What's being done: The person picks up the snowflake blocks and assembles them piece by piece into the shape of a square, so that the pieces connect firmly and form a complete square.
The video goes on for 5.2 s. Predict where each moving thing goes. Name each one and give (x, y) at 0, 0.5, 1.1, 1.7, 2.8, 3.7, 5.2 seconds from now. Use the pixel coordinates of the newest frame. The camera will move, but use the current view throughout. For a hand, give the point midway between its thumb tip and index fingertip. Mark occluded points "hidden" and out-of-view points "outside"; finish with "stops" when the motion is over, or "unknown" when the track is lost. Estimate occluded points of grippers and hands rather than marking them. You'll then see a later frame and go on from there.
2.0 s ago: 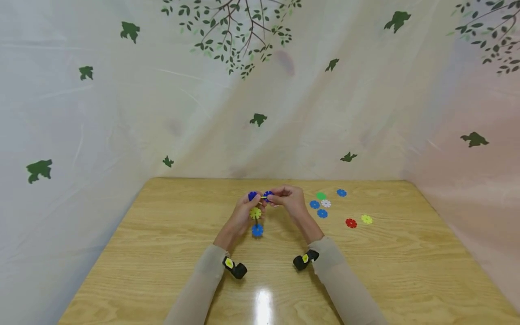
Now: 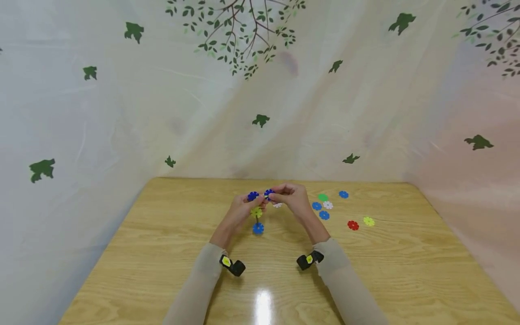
multicolored snowflake block assembly: (258, 212) (258, 215) (264, 224) stops
light blue snowflake block: (317, 206) (317, 206) (317, 206) (317, 206) (316, 208) (277, 196) (280, 196)
right hand: (271, 192) (271, 191) (271, 194) (301, 196) (315, 208) (277, 196) (279, 196)

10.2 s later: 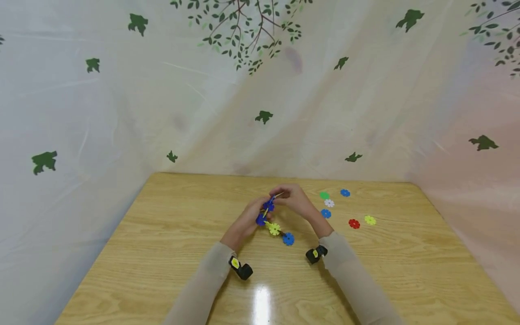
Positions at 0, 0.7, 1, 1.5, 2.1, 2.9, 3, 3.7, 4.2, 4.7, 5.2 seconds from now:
white snowflake block: (279, 202) (279, 202) (277, 200) (281, 199) (278, 189) (277, 192) (277, 192) (275, 194) (275, 196) (273, 195) (270, 197)
right hand: (272, 197) (278, 198) (277, 201) (279, 199) (277, 185) (277, 187) (277, 187) (275, 190) (274, 191) (285, 189) (317, 204)

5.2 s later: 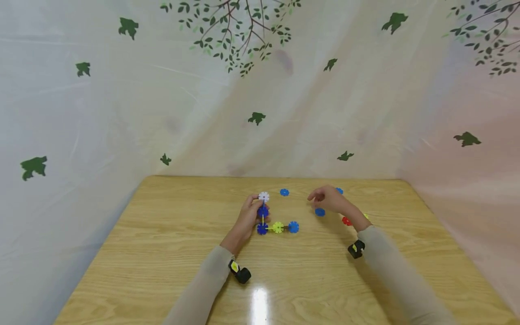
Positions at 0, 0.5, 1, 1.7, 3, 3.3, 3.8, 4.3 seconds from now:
light blue snowflake block: (320, 212) (319, 212) (297, 198) (270, 196) (271, 200) stops
right hand: (310, 202) (319, 212) (297, 199) (271, 198) (272, 201) (272, 201) (270, 200) (303, 192)

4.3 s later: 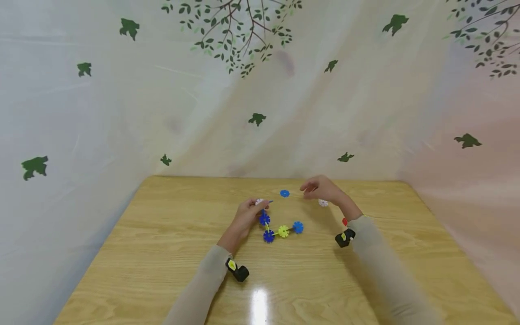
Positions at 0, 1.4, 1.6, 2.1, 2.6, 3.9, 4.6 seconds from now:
white snowflake block: (323, 202) (320, 202) (309, 199) (283, 194) (276, 198) (273, 202) (273, 203)
right hand: (303, 193) (320, 203) (307, 202) (280, 195) (274, 196) stops

